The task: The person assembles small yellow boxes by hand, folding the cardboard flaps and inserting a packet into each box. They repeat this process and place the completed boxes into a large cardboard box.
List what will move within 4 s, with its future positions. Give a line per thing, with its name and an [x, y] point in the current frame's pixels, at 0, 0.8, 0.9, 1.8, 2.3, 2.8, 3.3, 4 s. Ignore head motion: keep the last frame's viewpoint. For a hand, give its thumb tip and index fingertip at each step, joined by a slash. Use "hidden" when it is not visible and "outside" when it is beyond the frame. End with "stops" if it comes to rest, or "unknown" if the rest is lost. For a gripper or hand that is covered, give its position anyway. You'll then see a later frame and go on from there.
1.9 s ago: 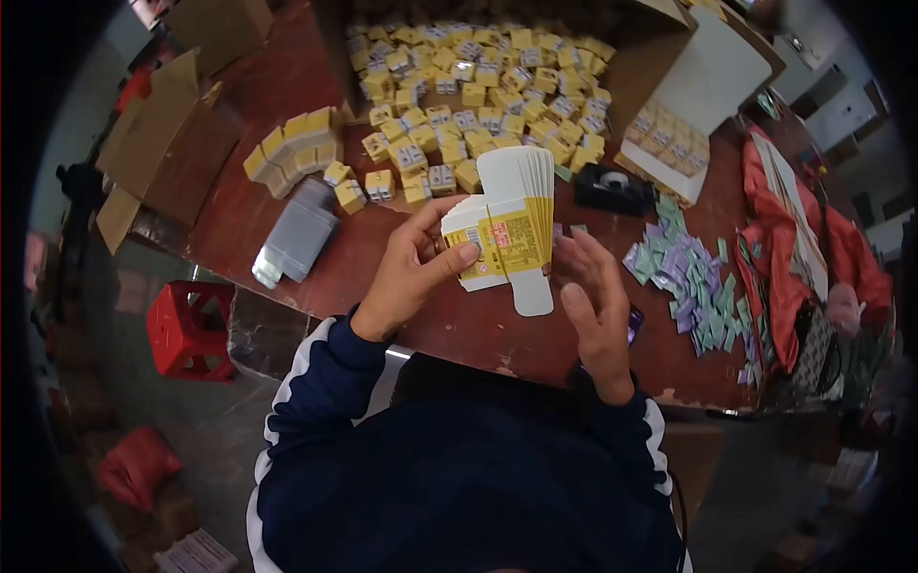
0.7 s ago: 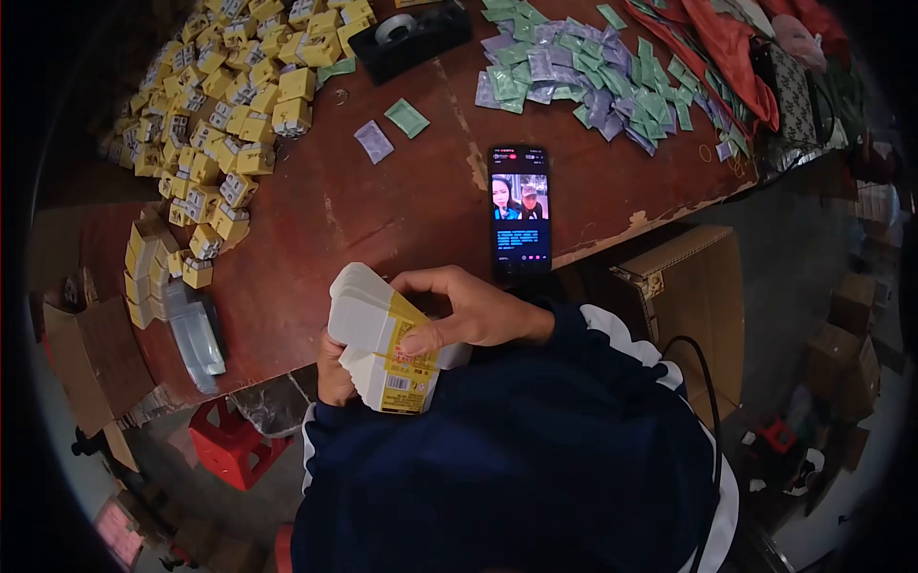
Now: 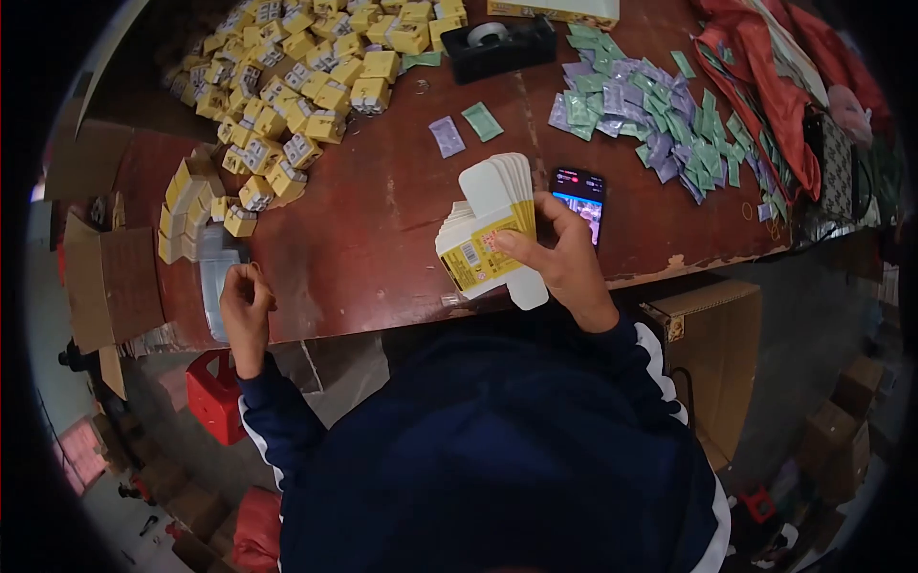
stack of flat yellow box blanks: [491, 244] [432, 235] [436, 230] [443, 213] stops
small yellow box: hidden hidden hidden [448, 235] [441, 280] [464, 298] [471, 303] [482, 303]
left hand: [259, 272]/[258, 283] [437, 270]/[409, 231] [433, 256]/[404, 218] [423, 270]/[413, 222] [464, 311]/[476, 251] [496, 342]/[490, 274] [495, 344]/[486, 276] [472, 327]/[466, 272]
right hand: [503, 234]/[504, 208] [439, 221]/[456, 187] [446, 217]/[463, 187] [482, 216]/[486, 228] [492, 282]/[486, 253] [486, 333]/[481, 310] [492, 347]/[479, 317] [488, 332]/[481, 265]

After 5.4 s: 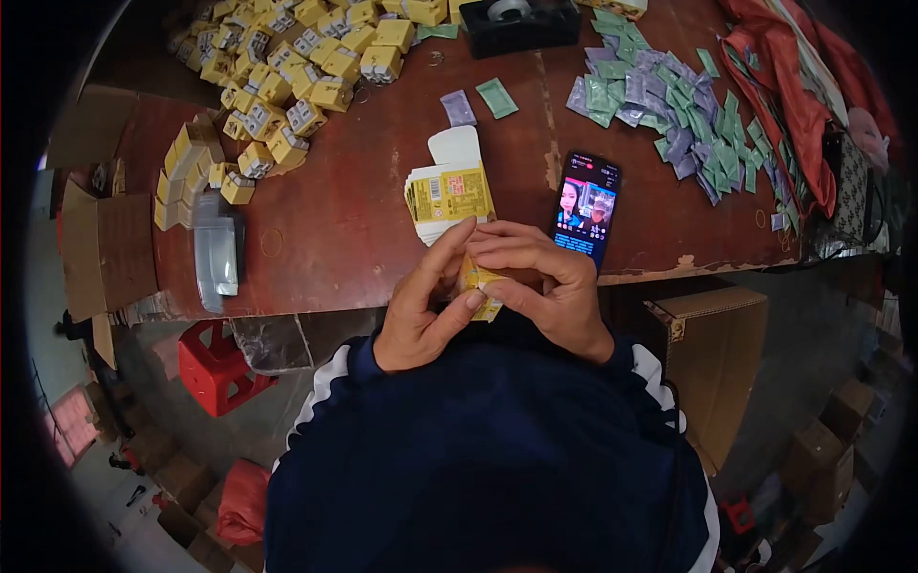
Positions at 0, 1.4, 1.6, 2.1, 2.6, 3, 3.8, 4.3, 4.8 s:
small yellow box: [482, 286] [469, 258] [474, 238] [500, 283] [478, 253] [430, 233] [468, 250] [488, 286] [486, 287]
green packet: [496, 97] [496, 97] [496, 97] [496, 97] [494, 95] [502, 96] [478, 246] hidden hidden
left hand: [479, 298]/[466, 217] [454, 249]/[452, 186] [443, 235]/[459, 188] [496, 331]/[510, 248] [479, 301]/[476, 232] [449, 277]/[424, 205] [482, 292]/[436, 206] [487, 323]/[488, 275] [480, 304]/[464, 271]
right hand: [487, 289]/[480, 264] [522, 287]/[546, 197] [506, 291]/[515, 219] [574, 212]/[568, 170] [496, 91]/[509, 82] [500, 97]/[502, 80] [492, 232]/[482, 204] [487, 331]/[472, 231] [480, 302]/[460, 260]

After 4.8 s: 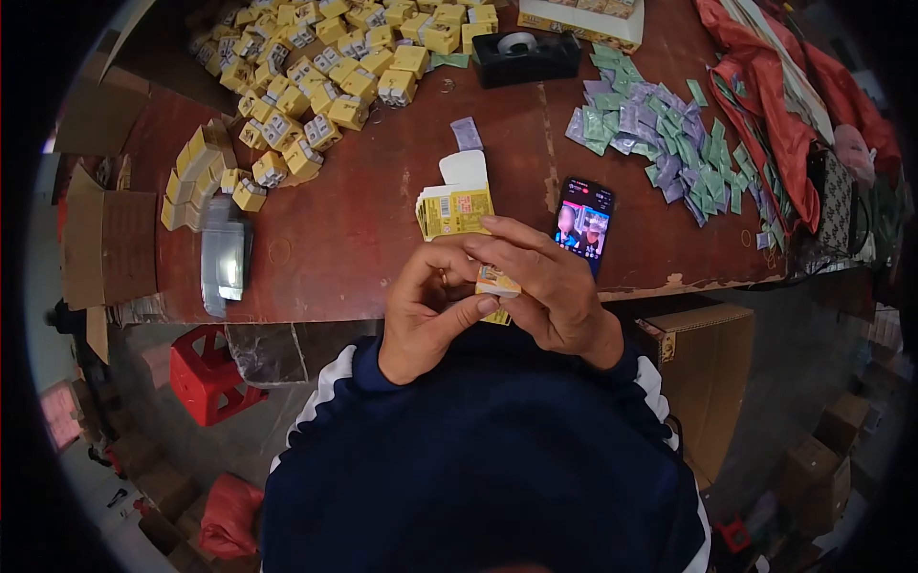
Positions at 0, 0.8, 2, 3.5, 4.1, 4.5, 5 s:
small yellow box: [496, 291] [499, 294] [286, 187] stops
small yellow box: hidden hidden hidden [486, 257] [483, 271] [481, 301] [470, 285]
left hand: [490, 307]/[476, 276] [500, 306]/[486, 266] [414, 193]/[392, 176] [456, 278]/[456, 268] [469, 292]/[462, 283] [480, 334]/[468, 292] [475, 319]/[469, 247]
right hand: [490, 305]/[474, 265] [505, 277]/[493, 252] [537, 219]/[539, 211] [504, 264]/[514, 243] [504, 273]/[499, 260] [507, 318]/[501, 299] [499, 319]/[481, 287]

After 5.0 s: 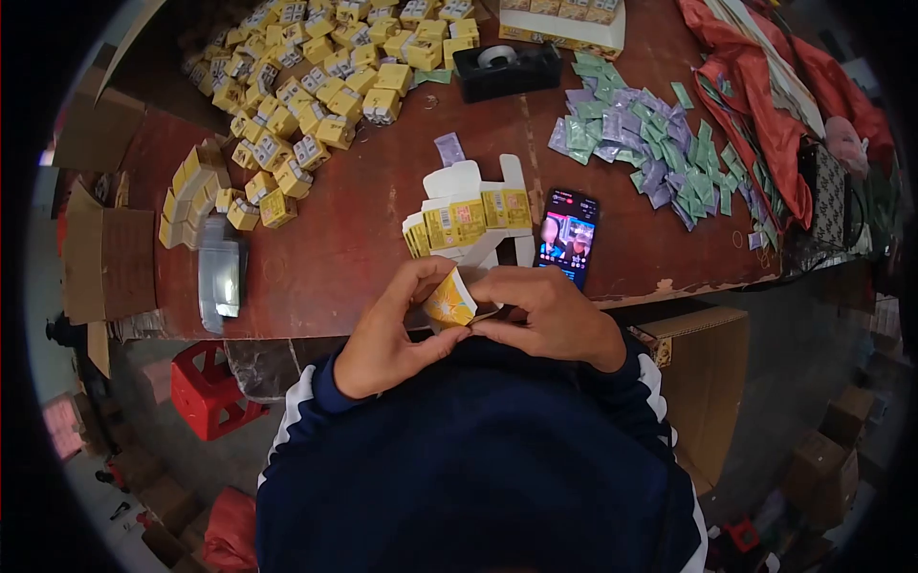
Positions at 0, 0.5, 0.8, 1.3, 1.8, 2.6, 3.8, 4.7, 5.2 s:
small yellow box: [452, 299] [471, 302] [465, 321] [463, 312] [466, 312] [466, 302] [446, 262] [467, 272] [476, 279]
green packet: hidden hidden hidden hidden hidden hidden [582, 137] [484, 249] [475, 269]
left hand: [458, 333]/[449, 262] [461, 332]/[453, 263] [452, 331]/[461, 298] [453, 315]/[437, 281] [459, 319]/[445, 276] [464, 306]/[451, 234] [441, 286]/[427, 221] [468, 301]/[463, 244] [466, 311]/[452, 254]
right hand: [481, 332]/[462, 301] [470, 336]/[467, 257] [473, 320]/[459, 278] [471, 311]/[466, 282] [475, 296]/[470, 284] [486, 320]/[469, 265] [569, 128]/[581, 125] [502, 257]/[502, 248] [536, 305]/[503, 218]

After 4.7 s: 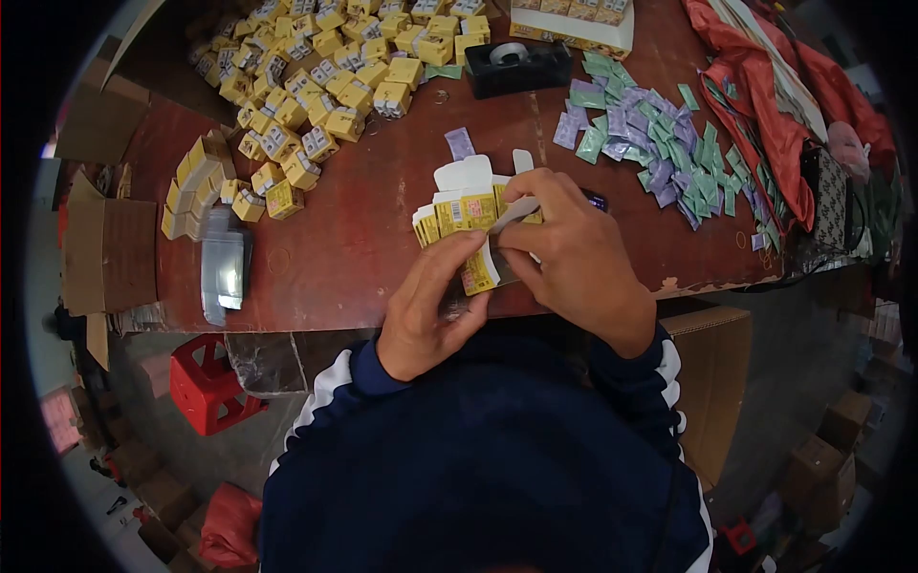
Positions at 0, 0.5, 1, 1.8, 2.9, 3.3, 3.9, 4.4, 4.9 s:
small yellow box: [480, 264] [491, 271] [500, 291] [507, 302] [496, 299] [491, 297] [493, 300] [491, 298] [497, 286]
green packet: [498, 241] [489, 260] [503, 284] [514, 291] hidden hidden hidden hidden hidden
left hand: [480, 293]/[478, 235] [479, 303]/[467, 245] [489, 320]/[496, 281] [486, 329]/[507, 305] [488, 308]/[463, 264] [484, 307]/[463, 265] [487, 303]/[464, 264] [484, 303]/[472, 272] [484, 304]/[487, 283]
right hand: [515, 250]/[516, 240] [553, 295]/[520, 209] [496, 322]/[488, 247] [509, 350]/[496, 255] [494, 318]/[485, 269] [495, 281]/[484, 258] [494, 286]/[484, 261] [489, 294]/[481, 268] [495, 298]/[495, 281]

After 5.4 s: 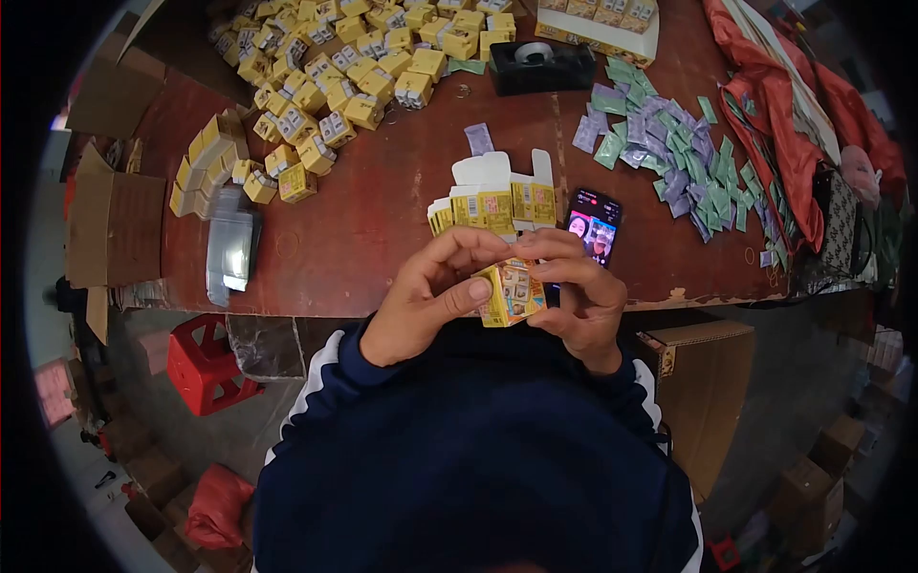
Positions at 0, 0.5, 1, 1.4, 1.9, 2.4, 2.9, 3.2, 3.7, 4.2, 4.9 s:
small yellow box: [511, 292] [480, 287] [468, 291] [454, 268] [321, 227] [308, 207] [285, 218] stops
flat yellow box blank: [535, 202] [535, 202] [535, 202] [535, 202] [535, 202] [535, 202] [535, 202] [535, 202] [535, 202] [537, 205] [559, 244]
small yellow and white box: [260, 186] [260, 186] [260, 186] [260, 186] [260, 186] [260, 186] [259, 171] [276, 135] [308, 128] hidden hidden
left hand: [485, 285]/[495, 242] [482, 274]/[503, 241] [476, 278]/[484, 225] [451, 250]/[457, 227] [325, 218]/[318, 211] [315, 201]/[298, 193] [267, 177]/[248, 158] [283, 138]/[273, 122] [327, 153]/[299, 113] [525, 205]/[534, 168] [541, 274]/[572, 173]
right hand: [526, 324]/[531, 274] [497, 317]/[506, 281] [493, 314]/[488, 274] [475, 313]/[467, 252] [645, 499]/[625, 492] outside outside outside outside unknown

